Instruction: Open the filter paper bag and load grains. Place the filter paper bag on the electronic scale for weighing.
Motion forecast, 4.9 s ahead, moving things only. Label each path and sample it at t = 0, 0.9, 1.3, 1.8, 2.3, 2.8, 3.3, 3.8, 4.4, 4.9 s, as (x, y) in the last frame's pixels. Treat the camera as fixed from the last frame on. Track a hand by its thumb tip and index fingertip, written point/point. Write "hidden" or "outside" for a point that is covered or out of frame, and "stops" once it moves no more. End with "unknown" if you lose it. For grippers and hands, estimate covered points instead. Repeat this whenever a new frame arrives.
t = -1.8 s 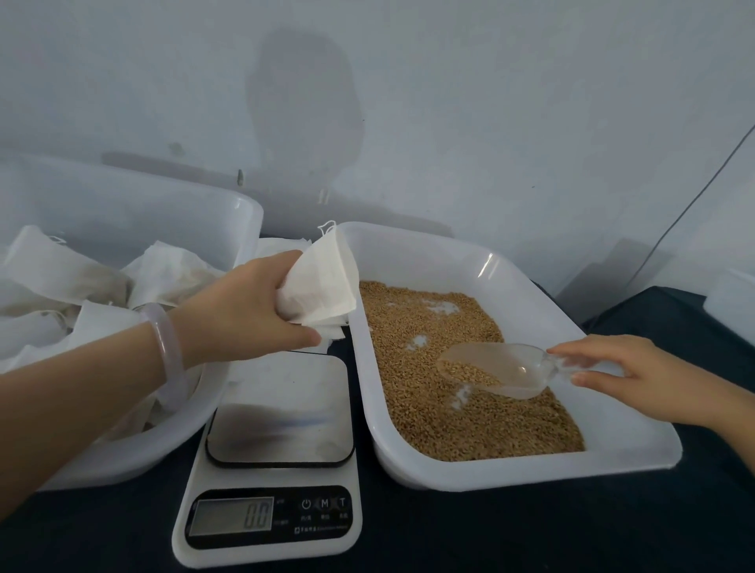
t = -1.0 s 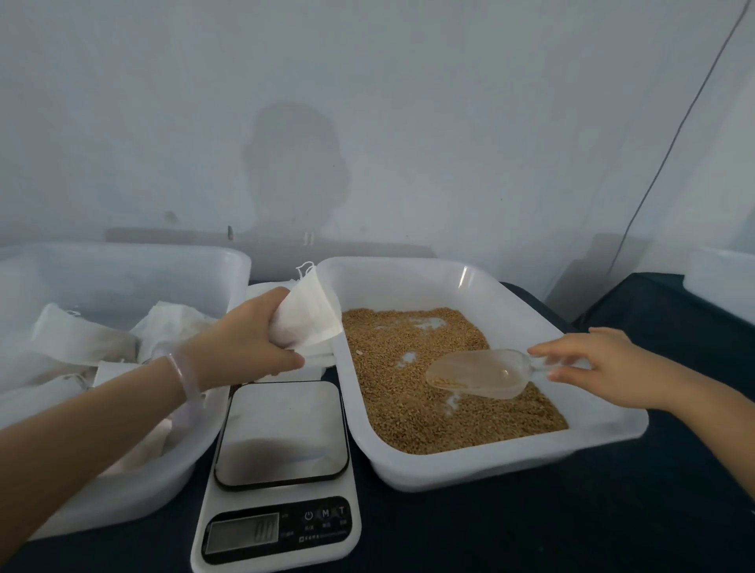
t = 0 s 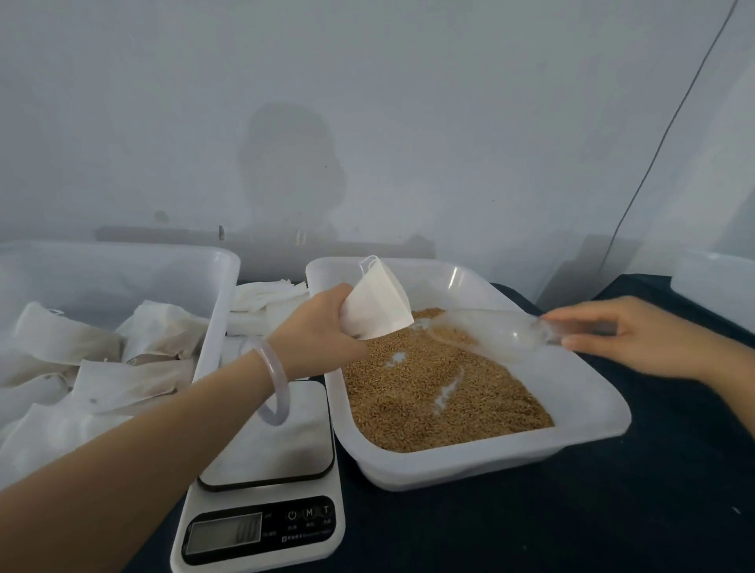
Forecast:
clear plastic scoop: (505, 334) (478, 301) (468, 291) (459, 350) (407, 406) stops
white filter paper bag: (375, 305) (404, 339) (402, 334) (343, 294) (305, 308) (273, 345) (265, 374) stops
left hand: (361, 347)/(360, 319) (430, 362)/(399, 352) (428, 353)/(400, 355) (376, 303)/(370, 311) (318, 361)/(330, 345) (281, 359)/(281, 343) (262, 362)/(251, 366) (266, 385)/(258, 368) stops
right hand: (559, 344)/(533, 317) (531, 276)/(501, 258) (526, 261)/(498, 237) (502, 361)/(481, 338) (358, 357)/(344, 256) (256, 331)/(260, 310) (267, 386)/(281, 377) (253, 408)/(270, 366) (249, 412)/(260, 362) (251, 412)/(260, 360)

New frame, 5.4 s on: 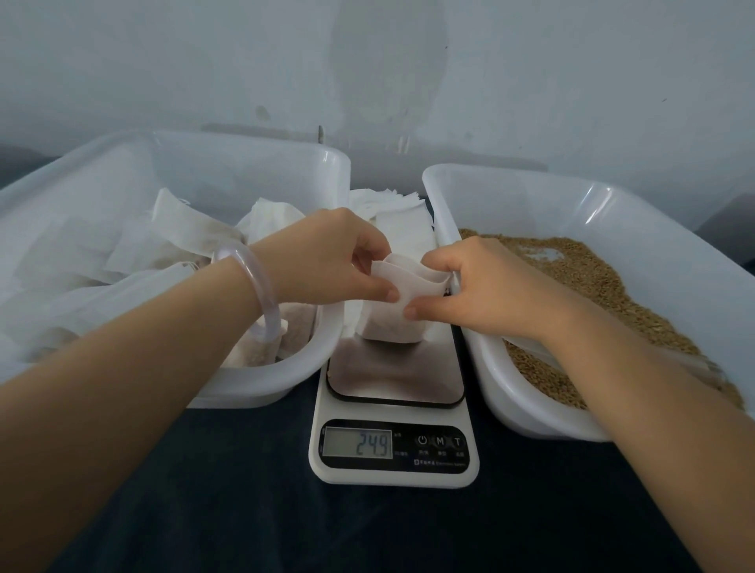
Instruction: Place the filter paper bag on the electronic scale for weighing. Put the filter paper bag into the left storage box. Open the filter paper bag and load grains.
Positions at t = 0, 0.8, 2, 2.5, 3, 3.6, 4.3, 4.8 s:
white filter paper bag: (400, 299) (286, 124) (210, 221) stops
white filter paper bag: hidden hidden hidden hidden (404, 265) (411, 236) (420, 218) (421, 219)
left hand: (399, 292)/(380, 283) (279, 142)/(270, 166) (345, 219)/(359, 206) (351, 216)/(363, 192) (414, 246)/(403, 227) (398, 240)/(400, 229) (396, 233)/(372, 244) (386, 222)/(377, 243)
right hand: (397, 316)/(431, 302) (412, 231)/(422, 220) (398, 257)/(398, 257) (393, 195)/(393, 200) (401, 220)/(430, 259) (420, 214)/(425, 194) (438, 197)/(451, 195) (436, 203)/(448, 203)

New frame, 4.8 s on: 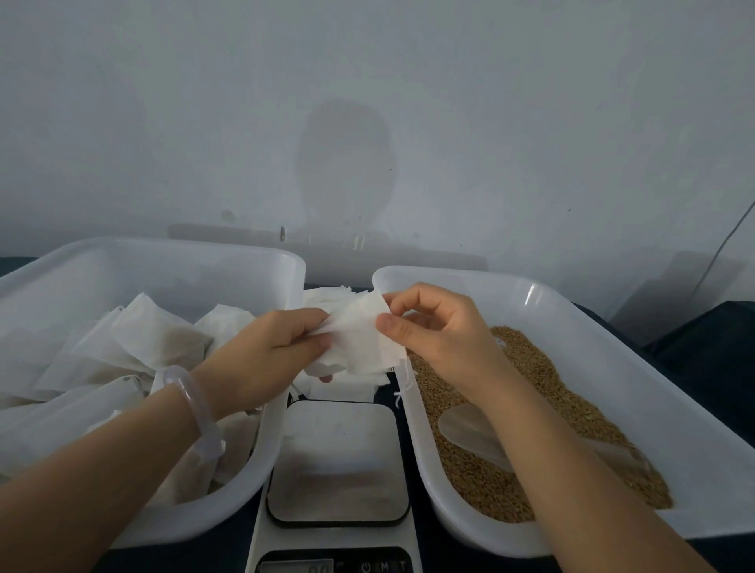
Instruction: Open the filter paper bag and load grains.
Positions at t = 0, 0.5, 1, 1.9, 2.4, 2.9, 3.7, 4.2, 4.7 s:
clear plastic scoop: (481, 435) (481, 435) (481, 435) (481, 435) (481, 435) (481, 435) (506, 417) (499, 390) (485, 423)
white filter paper bag: (357, 336) (349, 330) (356, 340) (341, 369) (344, 370) (354, 402) (354, 376) stops
left hand: (328, 335)/(316, 360) (329, 333)/(330, 359) (343, 363)/(346, 388) (363, 385)/(326, 371) (371, 443)/(387, 353) (379, 440)/(356, 429) (380, 423)/(366, 385) (384, 422)/(369, 387) (388, 423)/(374, 390)
right hand: (369, 323)/(378, 324) (354, 390)/(342, 347) (369, 329)/(385, 330) (349, 369)/(352, 380) (354, 387)/(373, 397) (395, 433)/(358, 380) (564, 441)/(561, 417) (547, 415)/(540, 392) (537, 435)/(527, 419)

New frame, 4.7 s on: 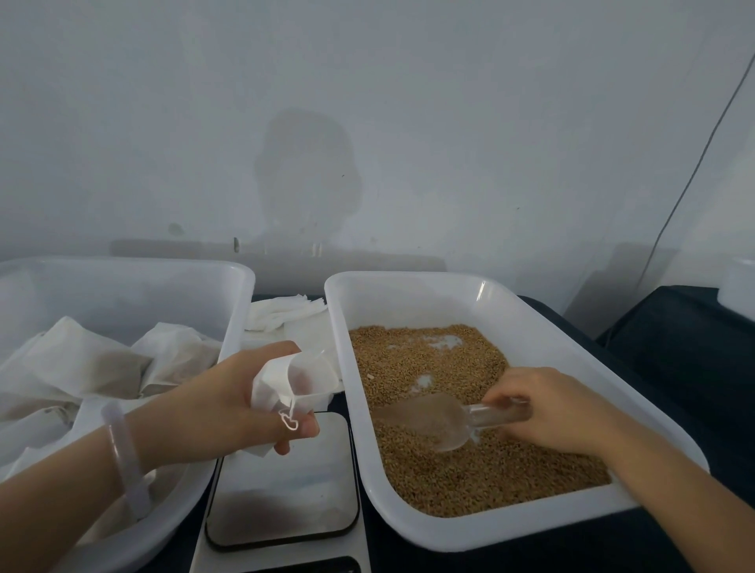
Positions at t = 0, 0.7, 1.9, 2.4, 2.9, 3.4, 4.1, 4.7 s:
clear plastic scoop: (436, 421) (441, 421) (483, 408) (490, 397) (491, 404) (492, 402) (553, 335) (523, 317)
white filter paper bag: (291, 391) (294, 391) (295, 392) (295, 393) (296, 392) (296, 389) (431, 351) (450, 363)
left hand: (322, 431)/(311, 400) (322, 433)/(308, 401) (323, 432)/(310, 401) (322, 431)/(312, 399) (322, 433)/(311, 399) (321, 429)/(307, 395) (463, 388)/(428, 346) (478, 402)/(443, 355)
right hand: (485, 428)/(476, 413) (484, 415)/(462, 399) (524, 404)/(505, 377) (532, 394)/(513, 370) (539, 397)/(521, 370) (538, 398)/(521, 373) (622, 352)/(581, 314) (583, 290)/(542, 265)

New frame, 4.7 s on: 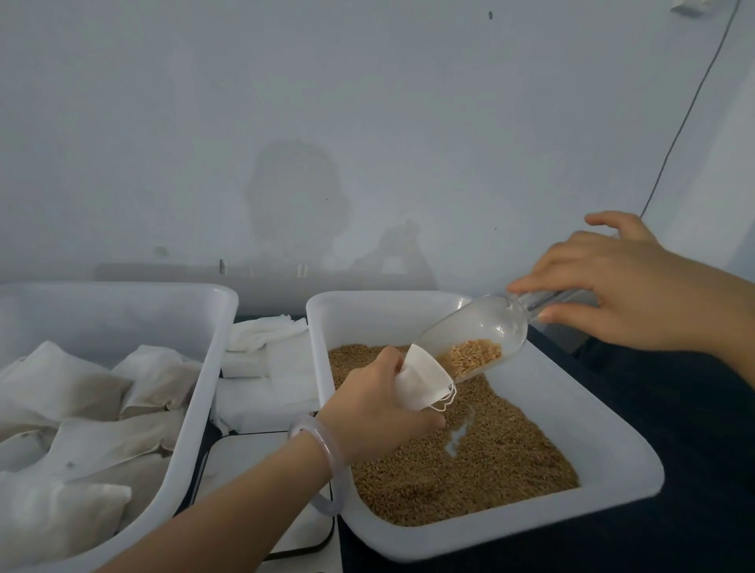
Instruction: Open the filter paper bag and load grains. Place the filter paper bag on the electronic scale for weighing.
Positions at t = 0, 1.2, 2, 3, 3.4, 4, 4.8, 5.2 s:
clear plastic scoop: (481, 334) (493, 393) (470, 324) (441, 448) (487, 476) stops
white filter paper bag: (421, 379) (399, 373) (406, 379) (340, 349) (297, 362) (268, 397) (267, 456) (268, 451)
left hand: (446, 416)/(415, 371) (408, 389)/(388, 354) (427, 401)/(393, 363) (346, 295)/(399, 298) (311, 305)/(354, 292) (266, 408)/(260, 399) (262, 462)/(239, 459) (267, 460)/(261, 440)
right hand: (535, 308)/(499, 285) (546, 397)/(517, 368) (522, 301)/(494, 281) (432, 434)/(419, 406) (301, 364)/(286, 339) (259, 415)/(281, 418) (265, 467)/(283, 466) (256, 476)/(269, 456)

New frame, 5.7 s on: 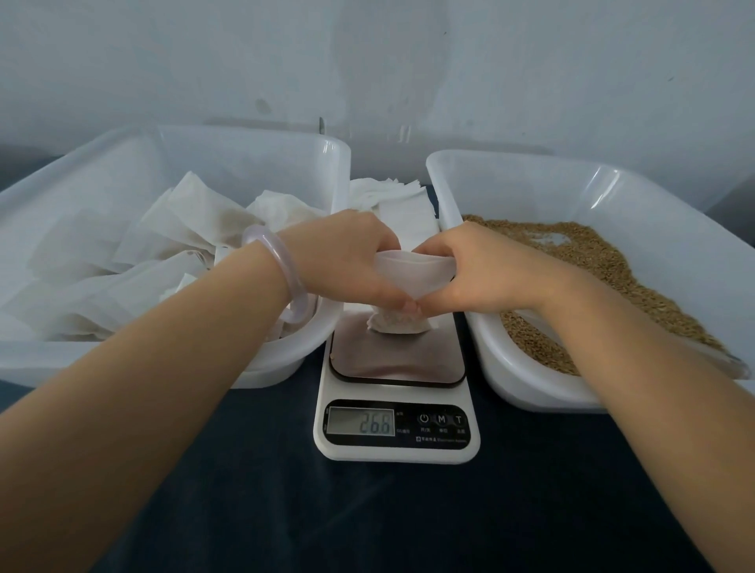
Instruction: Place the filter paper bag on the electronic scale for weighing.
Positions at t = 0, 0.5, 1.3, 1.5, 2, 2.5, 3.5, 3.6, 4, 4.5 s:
white filter paper bag: (407, 291) (407, 290) (407, 291) (408, 295) (404, 305) (408, 297) (424, 250) (428, 228) (442, 231) (434, 209)
left hand: (416, 304)/(395, 281) (419, 302)/(394, 282) (408, 296)/(383, 296) (402, 290)/(384, 294) (408, 309)/(401, 304) (412, 299)/(406, 272) (432, 234)/(410, 232) (434, 209)/(411, 211) (445, 209)/(422, 198) (434, 187)/(404, 200)
right hand: (404, 316)/(401, 287) (404, 314)/(403, 290) (401, 280)/(427, 292) (414, 290)/(438, 300) (393, 314)/(393, 302) (398, 326)/(397, 268) (395, 272)/(398, 219) (399, 259)/(394, 209) (415, 263)/(403, 253) (413, 241)/(403, 225)

